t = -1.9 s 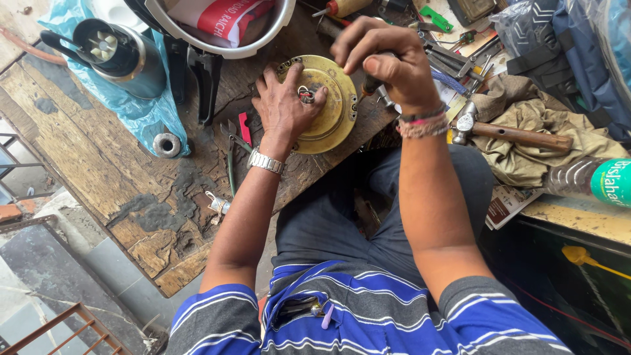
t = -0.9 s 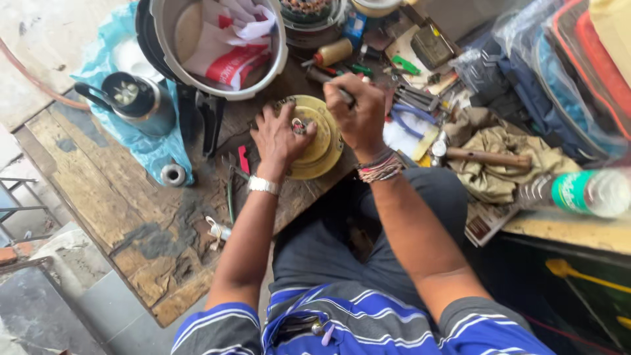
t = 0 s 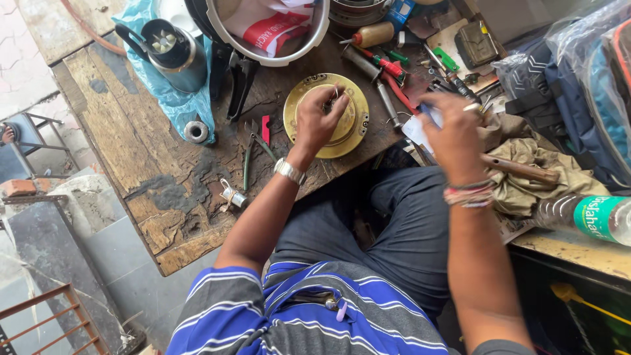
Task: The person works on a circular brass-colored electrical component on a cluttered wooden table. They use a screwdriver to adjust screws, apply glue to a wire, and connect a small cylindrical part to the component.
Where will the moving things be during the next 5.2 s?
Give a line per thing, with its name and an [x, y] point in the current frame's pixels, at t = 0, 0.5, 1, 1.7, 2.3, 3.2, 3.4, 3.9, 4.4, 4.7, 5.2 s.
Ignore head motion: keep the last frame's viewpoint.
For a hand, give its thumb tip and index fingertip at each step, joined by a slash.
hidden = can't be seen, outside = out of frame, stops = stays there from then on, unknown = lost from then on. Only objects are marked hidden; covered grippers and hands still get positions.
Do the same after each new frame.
round brass-colored fan motor: [326, 115] [358, 117] [384, 127] [351, 126] [371, 147] [362, 147] [356, 147] [334, 122] [326, 119] [329, 113] [328, 120]
wooden-handled hammer: [515, 168] [515, 168] [515, 168] [515, 168] [515, 168] [515, 168] [515, 168] [476, 159] [464, 118] [383, 138] [398, 121]
left hand: [347, 98]/[341, 90] [327, 34]/[356, 67] outside/[359, 28] [355, 20]/[365, 69] [361, 82]/[370, 98] [354, 138]/[339, 73] [348, 123]/[348, 105] [313, 103]/[338, 109] [320, 107]/[359, 111] [322, 99]/[363, 102] [319, 110]/[354, 110]
right hand: [421, 121]/[425, 102] [397, 120]/[377, 113] [421, 111]/[395, 98] [351, 142]/[341, 137] [380, 125]/[356, 111] [375, 124]/[350, 110] [394, 117]/[357, 108] [474, 171]/[478, 153] [446, 136]/[445, 131] [375, 153]/[384, 137] [391, 137]/[395, 124]

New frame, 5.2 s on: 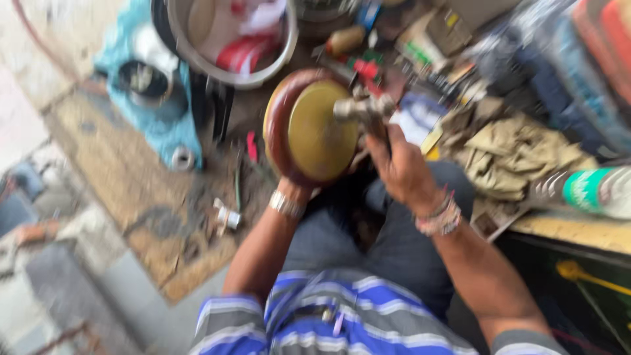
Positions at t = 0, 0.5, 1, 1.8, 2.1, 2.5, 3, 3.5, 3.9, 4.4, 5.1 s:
round brass-colored fan motor: [314, 128] [318, 129] [321, 130] [326, 178] [307, 131] [316, 129] [316, 127] [321, 127] [321, 124] [323, 119] [323, 118]
wooden-handled hammer: [374, 123] [475, 127] [497, 147] stops
tan squeeze bottle with red cap: [344, 40] [344, 40] [344, 40] [344, 40] [344, 40] [344, 40] [334, 48] [368, 73] [374, 98] [380, 103] [381, 89]
left hand: [302, 120]/[338, 115] [307, 110]/[298, 95] [328, 120]/[304, 96] [341, 162]/[329, 166] [301, 92]/[299, 114] [325, 98]/[316, 121] [324, 98]/[318, 121] [330, 96]/[328, 116] [338, 156]/[296, 108] [318, 162]/[303, 105] [332, 161]/[314, 116]
right hand: [375, 137]/[378, 124] [468, 143]/[481, 127] [397, 124]/[401, 113] [292, 137]/[297, 139] [317, 248]/[315, 250] [389, 76]/[391, 71] [336, 42]/[333, 35] [368, 81]/[375, 56] [373, 103]/[376, 82] [373, 119]/[382, 84] [372, 102]/[390, 75]

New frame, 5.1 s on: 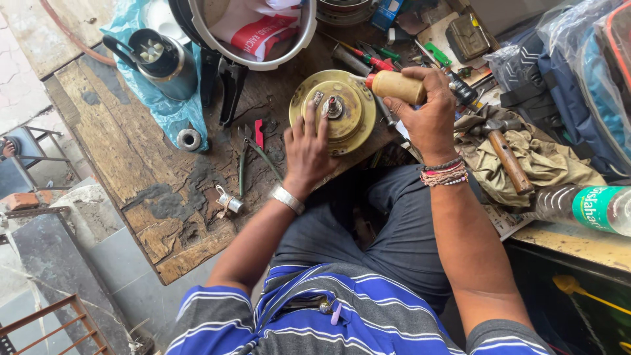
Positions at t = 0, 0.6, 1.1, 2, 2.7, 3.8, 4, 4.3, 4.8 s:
round brass-colored fan motor: [332, 111] [329, 110] [334, 95] [336, 95] [337, 93] [337, 93] [337, 93] [337, 96] [329, 109]
tan squeeze bottle with red cap: [396, 87] [412, 81] [396, 89] [373, 81] [371, 80] [372, 81] [372, 81] [387, 69] [435, 35]
left hand: [336, 156]/[323, 108] [316, 157]/[317, 103] [323, 138]/[322, 88] [326, 132]/[328, 82] [325, 131]/[328, 82] [325, 132]/[328, 83] [325, 132]/[328, 83] [322, 135]/[327, 85] [315, 158]/[322, 120]
right hand: [384, 99]/[405, 74] [397, 91]/[422, 68] [385, 102]/[406, 74] [365, 95]/[376, 69] [363, 94]/[375, 68] [363, 95]/[374, 69] [363, 94]/[374, 69] [380, 78]/[400, 58] [425, 45]/[452, 21]

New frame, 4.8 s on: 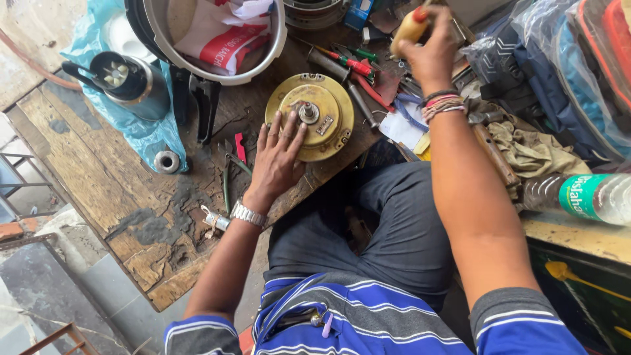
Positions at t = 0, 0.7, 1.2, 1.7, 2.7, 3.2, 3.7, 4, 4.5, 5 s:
tan squeeze bottle with red cap: [410, 31] [389, 49] stops
left hand: [301, 164]/[305, 126] [309, 97]/[309, 87] [323, 95]/[322, 89] [322, 93]/[319, 89] [285, 96]/[285, 98] [279, 104]/[272, 95] [302, 106]/[299, 97] [295, 96]/[294, 93] [208, 79]/[219, 75] [252, 134]/[250, 145]
right hand: [402, 40]/[426, 13] [331, 90]/[330, 78] [327, 91]/[321, 78] [329, 85]/[335, 93] [299, 106]/[302, 96] [302, 109]/[307, 103] [309, 95]/[311, 91] [313, 114]/[315, 110] [365, 62]/[366, 65] [403, 67]/[405, 58]

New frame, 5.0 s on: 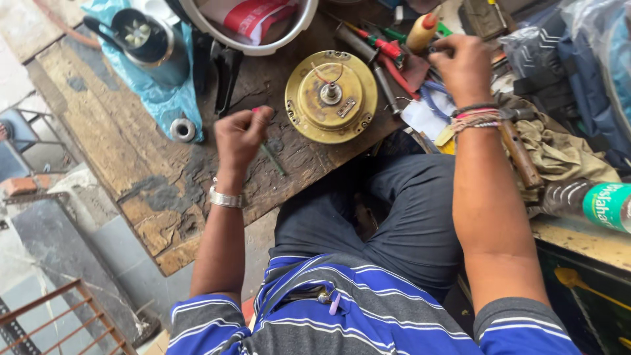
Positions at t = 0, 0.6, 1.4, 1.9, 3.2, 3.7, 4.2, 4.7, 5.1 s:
aluminium pressure cooker with red and white cloth: [248, 13] [248, 13] [248, 13] [248, 13] outside outside outside stops
thin red-handled tester screwdriver: [382, 45] [382, 25] [371, 35] stops
left hand: [269, 110]/[266, 121] [311, 123]/[304, 124] [309, 128]/[304, 127] [313, 128]/[311, 127] [241, 26]/[247, 23] outside/[268, 5] [342, 104]/[303, 56] [341, 97]/[319, 69] [341, 103]/[319, 74]
right hand: [431, 54]/[435, 44] [386, 48]/[397, 39] [447, 49]/[450, 46] [507, 24]/[506, 30] [450, 23]/[453, 21] [428, 42]/[430, 36] [412, 77]/[418, 68] outside outside

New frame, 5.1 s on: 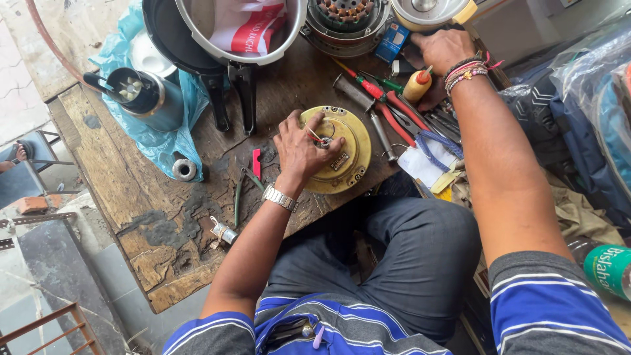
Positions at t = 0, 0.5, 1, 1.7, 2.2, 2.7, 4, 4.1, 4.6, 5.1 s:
small green-handled cutter: hidden hidden [438, 77] [365, 142] [365, 143] [356, 145] [343, 144] [342, 143] [345, 142] [351, 145]
small dark rectangular tin: hidden hidden [470, 63] [467, 75] stops
left hand: [341, 143]/[321, 115] [338, 141]/[319, 113] [340, 133]/[320, 106] [334, 140]/[328, 118] [336, 133]/[327, 124] [333, 124]/[331, 115] stops
right hand: [422, 47]/[411, 37] [426, 46]/[429, 43] [430, 87]/[450, 74] [361, 145]/[364, 131] [359, 148]/[361, 134] [351, 148]/[351, 135] [342, 146]/[340, 138] [347, 145]/[341, 133] [344, 144]/[340, 135] [349, 145]/[348, 135]

